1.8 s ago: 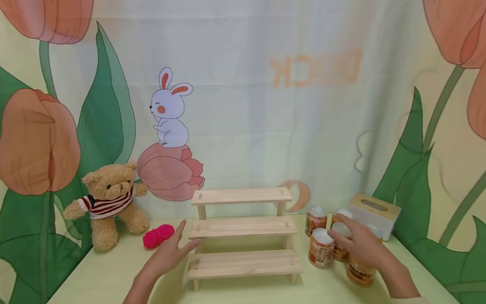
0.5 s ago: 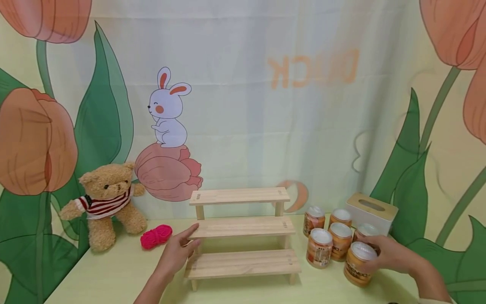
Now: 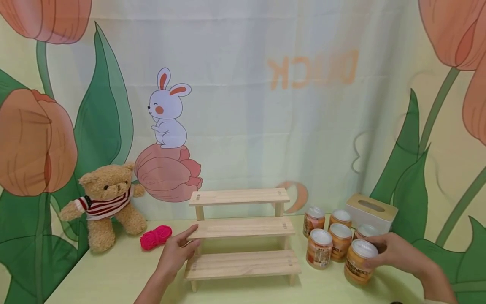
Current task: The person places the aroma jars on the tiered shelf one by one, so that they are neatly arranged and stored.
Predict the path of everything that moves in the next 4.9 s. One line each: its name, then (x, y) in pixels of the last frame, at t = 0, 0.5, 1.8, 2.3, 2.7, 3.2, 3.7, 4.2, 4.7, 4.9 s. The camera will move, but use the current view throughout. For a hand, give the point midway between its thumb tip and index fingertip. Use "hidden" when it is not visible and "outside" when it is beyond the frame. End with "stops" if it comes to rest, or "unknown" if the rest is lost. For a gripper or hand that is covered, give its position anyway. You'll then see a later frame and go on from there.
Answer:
orange aroma jar with white lid: (361, 262) (364, 247) (296, 224) (267, 212) (255, 198) (236, 187) (223, 188) (220, 186) stops
right hand: (350, 241) (356, 228) (294, 207) (264, 196) (253, 184) (234, 174) (222, 175) (220, 173) stops

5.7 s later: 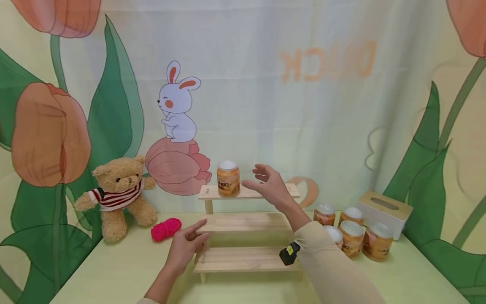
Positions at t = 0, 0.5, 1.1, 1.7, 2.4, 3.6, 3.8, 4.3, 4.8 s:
orange aroma jar with white lid: (377, 241) (377, 241) (377, 241) (377, 241) (377, 241) (377, 241) (379, 241) (383, 226) (370, 219)
right hand: (249, 171) (273, 182) (314, 194) (356, 202) (363, 212) (367, 224) (369, 223) (373, 210) (360, 202)

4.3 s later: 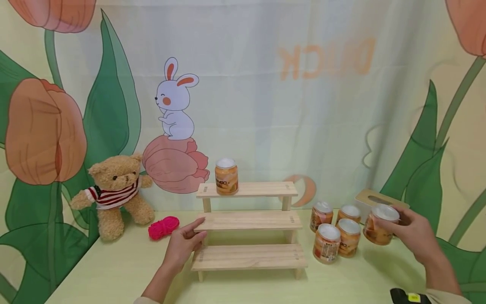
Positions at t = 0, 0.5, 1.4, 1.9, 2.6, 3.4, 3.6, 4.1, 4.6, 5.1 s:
orange aroma jar with white lid: (380, 225) (368, 217) (315, 219) (300, 219) (279, 196) (268, 181) (266, 179) stops
right hand: (371, 208) (358, 200) (309, 203) (293, 205) (274, 181) (264, 169) (262, 167) (262, 163) (262, 163) (268, 164)

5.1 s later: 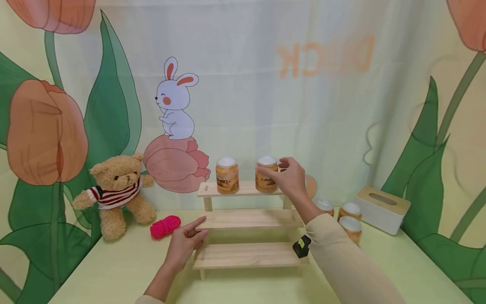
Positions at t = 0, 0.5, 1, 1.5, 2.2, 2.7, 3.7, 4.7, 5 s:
orange aroma jar with white lid: (350, 231) (350, 231) (350, 231) (350, 231) (350, 237) (350, 235) (350, 235) (356, 216) (340, 214)
right hand: (268, 163) (278, 174) (306, 188) (335, 202) (339, 213) (337, 215) (340, 217) (344, 201) (329, 199)

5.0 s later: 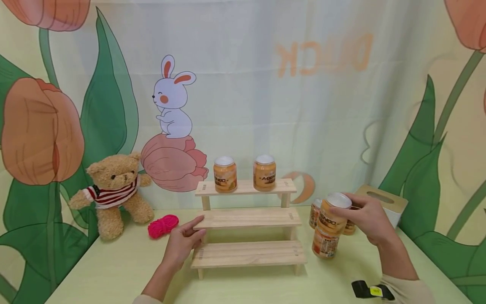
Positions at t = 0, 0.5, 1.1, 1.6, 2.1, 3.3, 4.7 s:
orange aroma jar with white lid: (334, 214) (308, 215) (276, 219) (250, 211) (240, 207) (231, 206) (231, 207)
right hand: (327, 197) (301, 200) (272, 203) (248, 196) (237, 193) (233, 193) (288, 195)

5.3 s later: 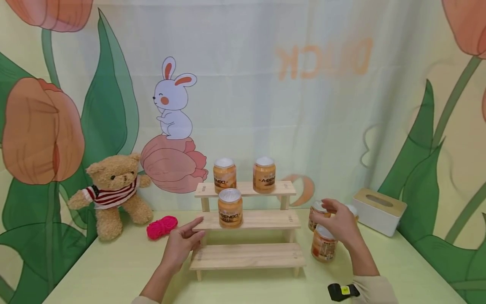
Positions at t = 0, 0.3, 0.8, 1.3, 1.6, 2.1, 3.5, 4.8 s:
orange aroma jar with white lid: (324, 243) (324, 243) (324, 242) (326, 241) (328, 238) (330, 230) (275, 230) (270, 206)
right hand: (310, 203) (314, 213) (317, 223) (319, 225) (321, 221) (322, 215) (269, 214) (262, 194)

